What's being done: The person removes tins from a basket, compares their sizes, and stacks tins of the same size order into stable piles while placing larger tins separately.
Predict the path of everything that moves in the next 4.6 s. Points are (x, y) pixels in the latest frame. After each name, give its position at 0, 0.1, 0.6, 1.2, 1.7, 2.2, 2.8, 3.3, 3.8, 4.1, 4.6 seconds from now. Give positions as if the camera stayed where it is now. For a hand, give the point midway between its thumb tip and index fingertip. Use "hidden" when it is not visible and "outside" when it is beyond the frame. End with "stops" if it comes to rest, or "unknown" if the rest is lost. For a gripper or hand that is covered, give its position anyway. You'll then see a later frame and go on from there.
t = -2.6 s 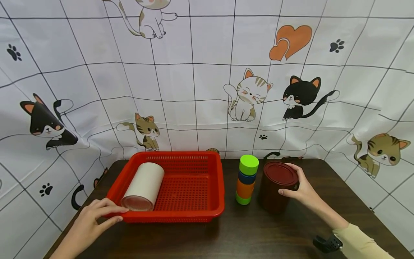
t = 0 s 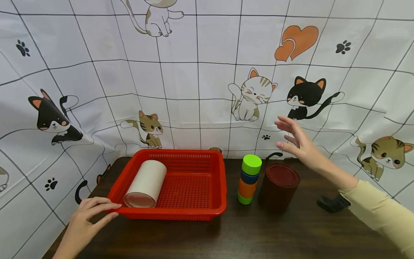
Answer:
white tin: (146, 185) (146, 185) (146, 185) (146, 185) (146, 185) (146, 185) (145, 185) (147, 185) (156, 182) stops
right hand: (274, 131) (266, 127) (221, 126) (176, 143) (152, 165) (141, 181) (139, 196) (138, 199) (146, 194) stops

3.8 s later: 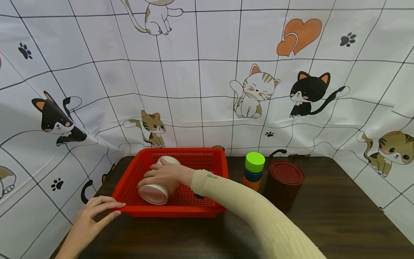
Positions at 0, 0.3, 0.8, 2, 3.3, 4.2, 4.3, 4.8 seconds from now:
white tin: (159, 181) (160, 181) (160, 181) (159, 174) (170, 141) (202, 113) (209, 111) (249, 104)
right hand: (150, 193) (151, 192) (152, 192) (152, 174) (167, 135) (201, 107) (208, 104) (248, 98)

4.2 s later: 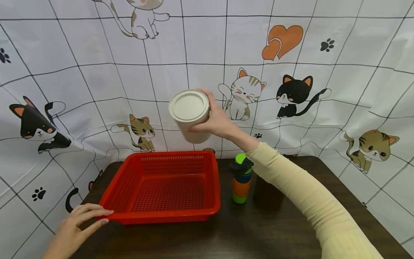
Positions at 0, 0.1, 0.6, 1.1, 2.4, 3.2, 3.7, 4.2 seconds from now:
white tin: (191, 116) (198, 113) (236, 107) (265, 110) (310, 134) (314, 158) (313, 172) (310, 180)
right hand: (190, 110) (197, 107) (236, 101) (265, 104) (311, 126) (317, 149) (315, 162) (313, 170)

